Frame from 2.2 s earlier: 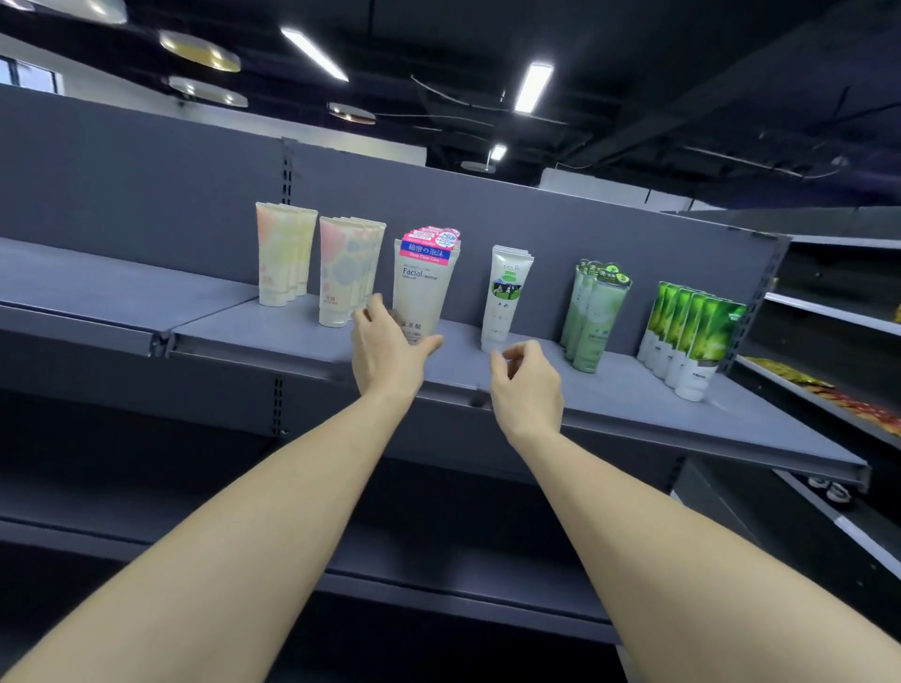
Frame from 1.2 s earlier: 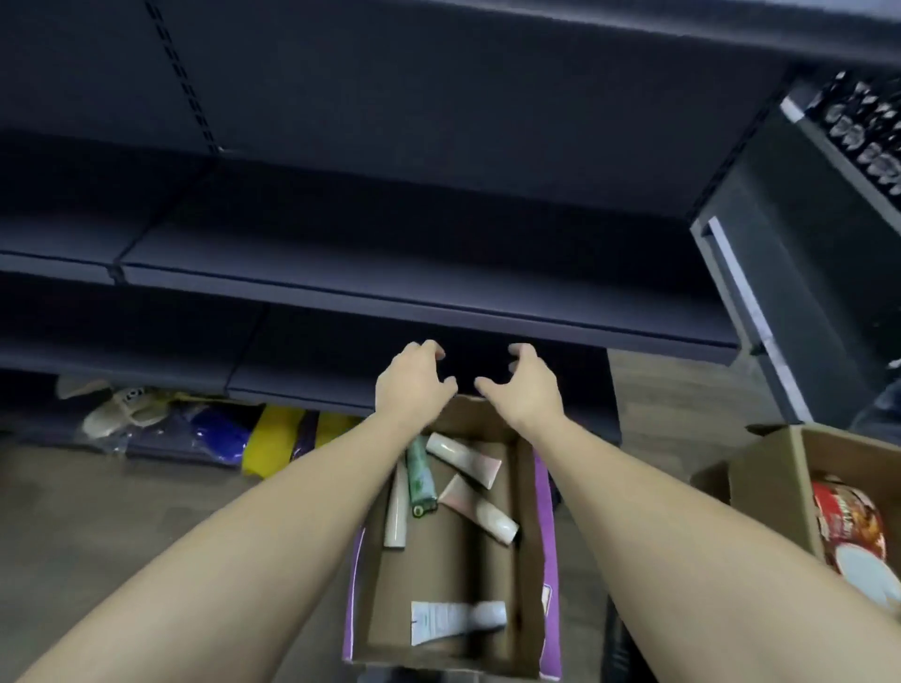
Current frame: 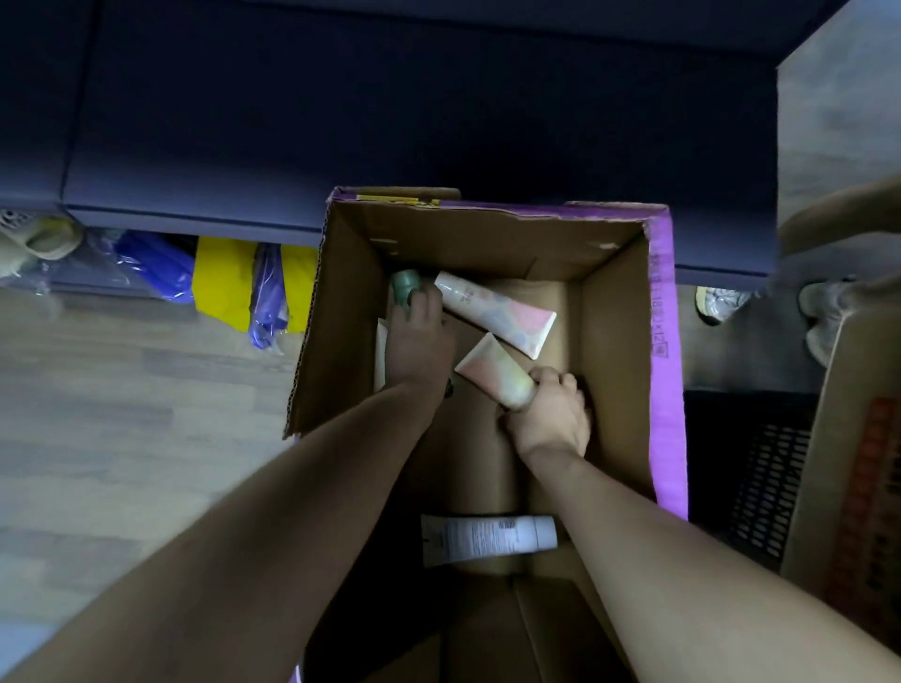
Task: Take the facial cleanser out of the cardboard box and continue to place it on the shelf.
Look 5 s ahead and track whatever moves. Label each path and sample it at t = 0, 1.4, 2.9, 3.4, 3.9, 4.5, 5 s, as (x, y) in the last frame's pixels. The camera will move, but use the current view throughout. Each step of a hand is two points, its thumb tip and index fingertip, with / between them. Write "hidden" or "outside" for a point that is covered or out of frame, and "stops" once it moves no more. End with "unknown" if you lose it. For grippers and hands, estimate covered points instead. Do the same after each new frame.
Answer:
green cleanser tube: (411, 303) (427, 390) hidden hidden hidden hidden hidden
peach and yellow cleanser tube: (501, 375) (544, 363) hidden hidden hidden hidden hidden
left hand: (438, 328)/(437, 303) (463, 427)/(407, 389) unknown
right hand: (508, 413)/(529, 375) (512, 395)/(566, 381) unknown

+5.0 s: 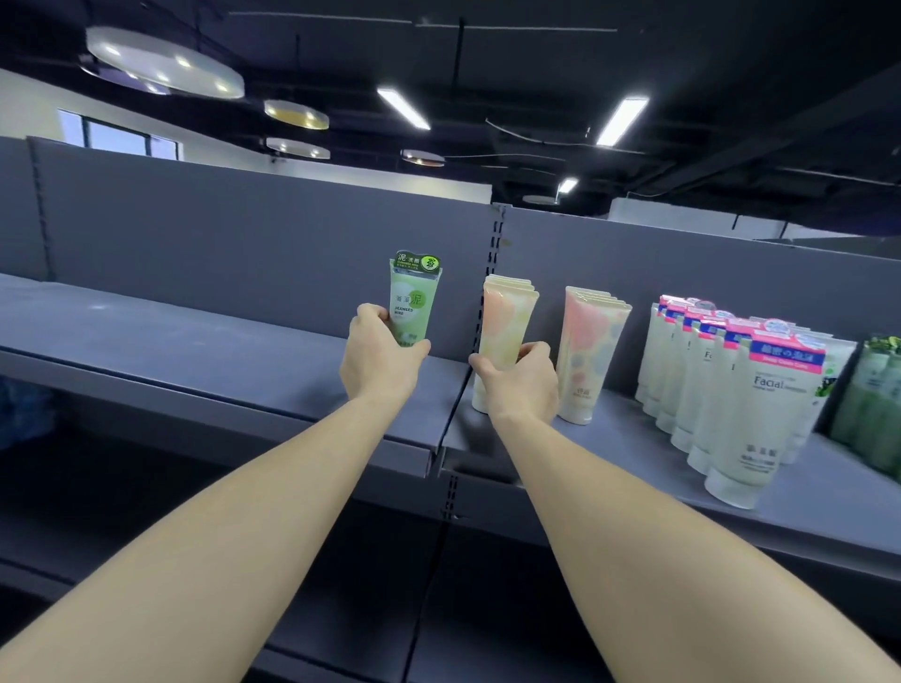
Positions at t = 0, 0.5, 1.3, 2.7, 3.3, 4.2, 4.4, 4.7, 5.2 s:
green cleanser tube: (411, 304) (418, 305) (554, 367) outside outside outside stops
left hand: (425, 339)/(389, 320) (432, 340)/(397, 320) (585, 430)/(527, 393) outside outside outside outside outside outside
right hand: (478, 352)/(517, 355) (475, 347)/(518, 351) (629, 442)/(665, 437) outside outside outside outside outside outside

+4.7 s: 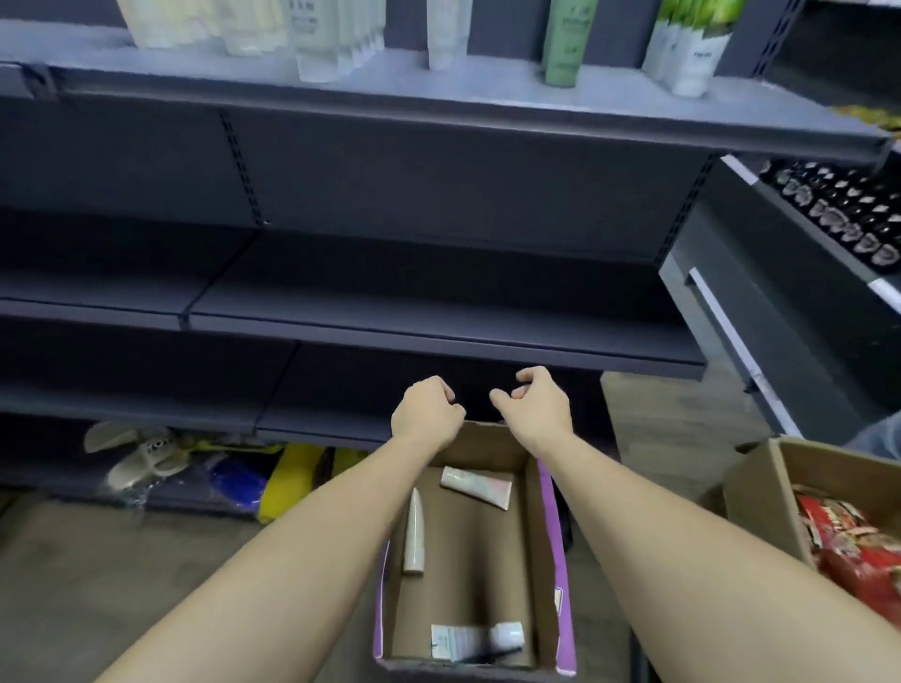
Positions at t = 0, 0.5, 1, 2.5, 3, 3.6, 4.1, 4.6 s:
peach and yellow cleanser tube: (414, 532) (415, 515) (415, 508) (448, 485) (435, 434) (395, 334) (232, 54) outside
white cleanser tube with green cow label: (476, 641) (476, 641) (476, 641) (490, 491) (496, 446) (503, 349) (510, 145) (472, 51)
left hand: (452, 404)/(451, 397) (448, 480)/(445, 476) (432, 546)/(419, 527) (454, 506)/(430, 503) (447, 471)/(418, 455) (433, 370)/(391, 350) (389, 199)/(338, 172) (353, 119)/(302, 93)
right hand: (497, 388)/(517, 374) (484, 480)/(497, 469) (479, 594)/(484, 578) (484, 509)/(497, 509) (482, 471)/(501, 456) (480, 376)/(509, 359) (473, 190)/(514, 173) (432, 104)/(476, 95)

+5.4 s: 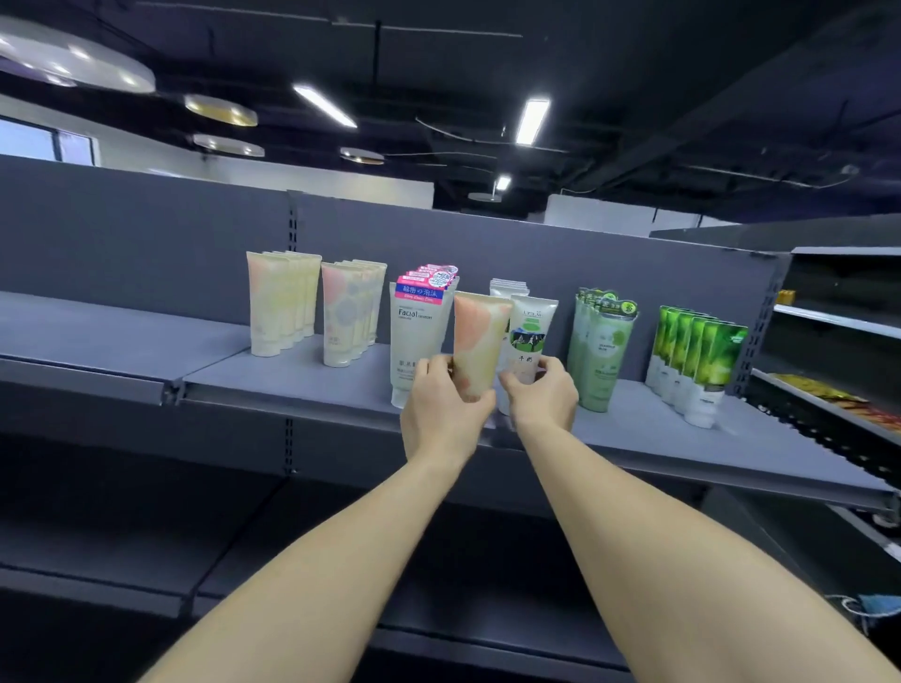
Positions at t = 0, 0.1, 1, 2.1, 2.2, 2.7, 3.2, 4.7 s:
peach and yellow cleanser tube: (477, 349) (476, 344) (483, 340) (269, 331) (238, 320) (217, 298) (236, 294) (252, 372)
white cleanser tube with green cow label: (527, 345) (522, 344) (516, 331) (506, 346) stops
left hand: (491, 385)/(461, 365) (497, 378)/(465, 361) (499, 377)/(471, 355) (297, 368)/(268, 353) (270, 357)/(242, 346) (244, 333)/(231, 324) (259, 331)/(245, 319) outside
right hand: (508, 369)/(529, 363) (502, 366)/(521, 358) (492, 357)/(517, 356) (335, 355)/(327, 368) (309, 353)/(303, 349) (334, 342)/(339, 335) (345, 335)/(351, 333) outside

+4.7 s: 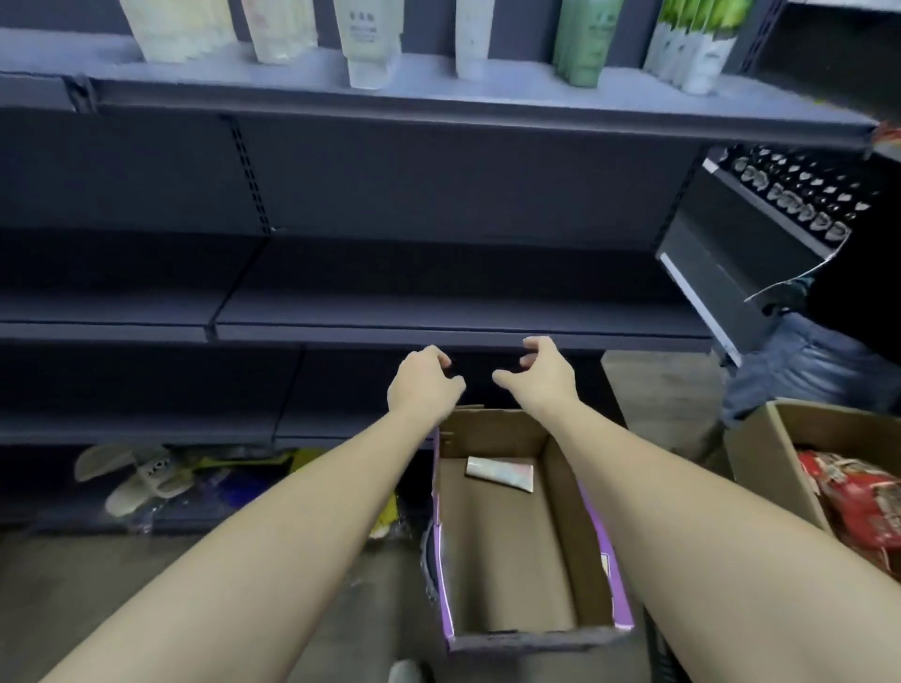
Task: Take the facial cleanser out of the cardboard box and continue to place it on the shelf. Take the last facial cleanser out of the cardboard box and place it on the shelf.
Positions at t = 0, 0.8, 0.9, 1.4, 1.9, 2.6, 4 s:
pink and blue cleanser tube: (501, 473) (501, 473) (501, 473) (512, 475) (494, 465) (462, 404) outside
left hand: (457, 374)/(448, 360) (472, 467)/(471, 458) (475, 471)/(472, 463) (494, 475)/(499, 458) (492, 490)/(474, 470) (475, 432)/(442, 419) (215, 23)/(137, 4)
right hand: (494, 368)/(524, 340) (508, 485)/(523, 474) (507, 493)/(521, 484) (522, 512)/(536, 509) (512, 493)/(524, 486) (499, 430)/(522, 413) (291, 81)/(303, 58)

